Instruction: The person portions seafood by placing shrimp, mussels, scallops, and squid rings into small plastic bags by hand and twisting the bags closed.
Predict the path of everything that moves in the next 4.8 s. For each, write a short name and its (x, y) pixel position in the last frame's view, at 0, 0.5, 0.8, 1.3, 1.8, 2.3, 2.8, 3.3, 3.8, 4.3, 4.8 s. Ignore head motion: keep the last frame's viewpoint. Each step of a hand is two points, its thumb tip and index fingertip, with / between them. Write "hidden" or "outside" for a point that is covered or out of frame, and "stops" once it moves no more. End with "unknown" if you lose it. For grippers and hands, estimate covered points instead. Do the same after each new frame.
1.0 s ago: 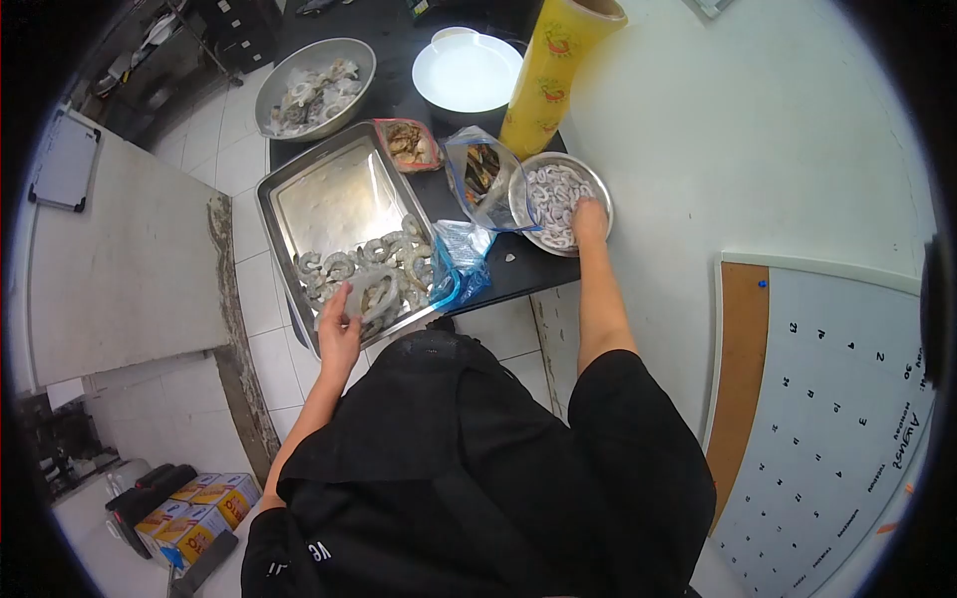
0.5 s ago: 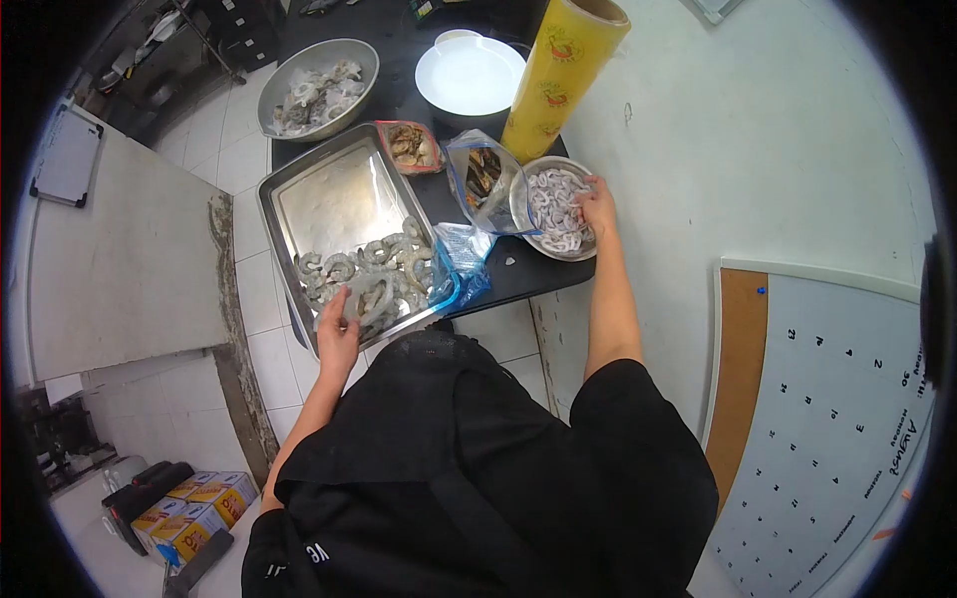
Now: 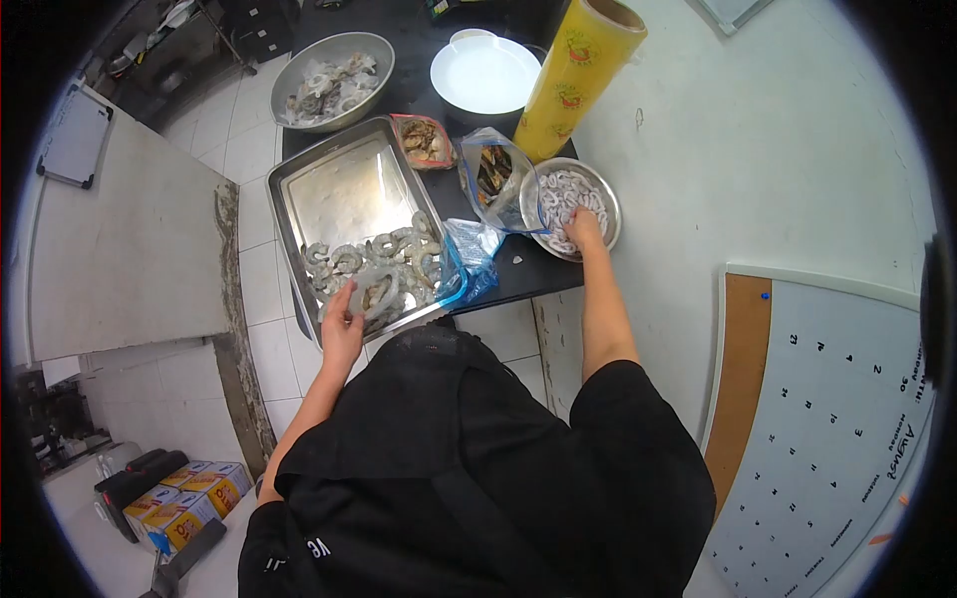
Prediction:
small clear plastic bag of seafood: (377, 292) (372, 294) (369, 296) (361, 296) (361, 304) (355, 296) (358, 282) (340, 296) (289, 315) (281, 334) (265, 329)
handful of white squid rings: hidden (561, 225) (574, 202) (385, 278) (369, 303) (354, 298) hidden hidden hidden hidden hidden
left hand: (357, 317)/(352, 280) (354, 319)/(346, 282) (354, 319)/(343, 281) (351, 321)/(336, 280) (341, 321)/(331, 292) (328, 315)/(328, 299) (326, 300)/(326, 286) (316, 295)/(298, 265) (339, 334)/(324, 281) (303, 308)/(320, 294) (287, 303)/(313, 299)
right hand: (569, 222)/(573, 217) (564, 216)/(568, 215) (572, 200)/(574, 199) (390, 267)/(382, 263) (373, 290)/(378, 272) (374, 276)/(376, 269) (380, 251)/(380, 246) (336, 288)/(329, 265) (238, 326)/(260, 300) (191, 291)/(225, 277) (164, 223)/(202, 228)

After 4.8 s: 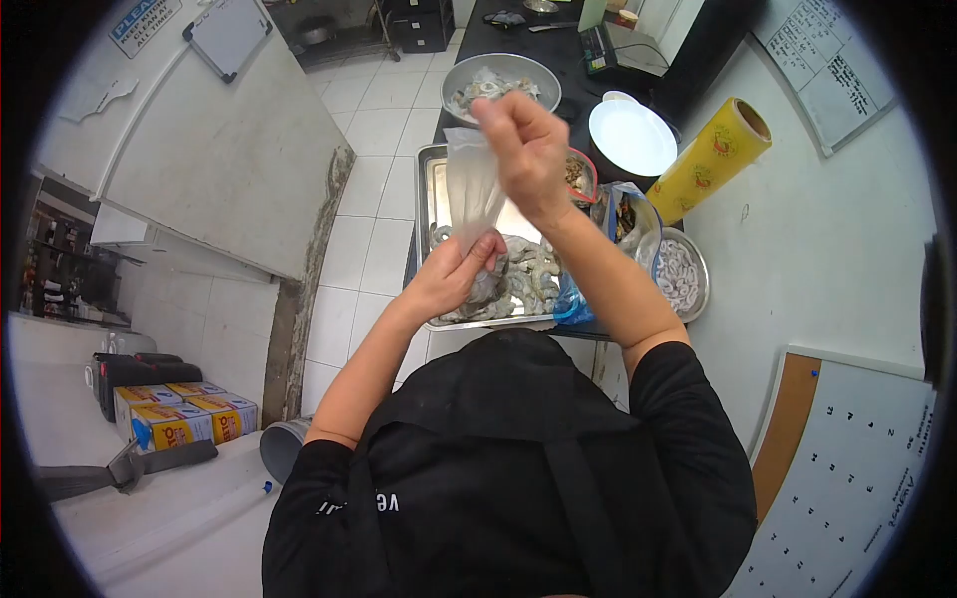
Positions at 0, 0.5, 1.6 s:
small clear plastic bag of seafood: (478, 247) (464, 261) (497, 266)
left hand: (493, 239)/(503, 250) (462, 267)/(464, 264) (474, 277)/(484, 268)
right hand: (473, 109)/(487, 136) (493, 259)/(501, 242) (500, 251)/(492, 248)

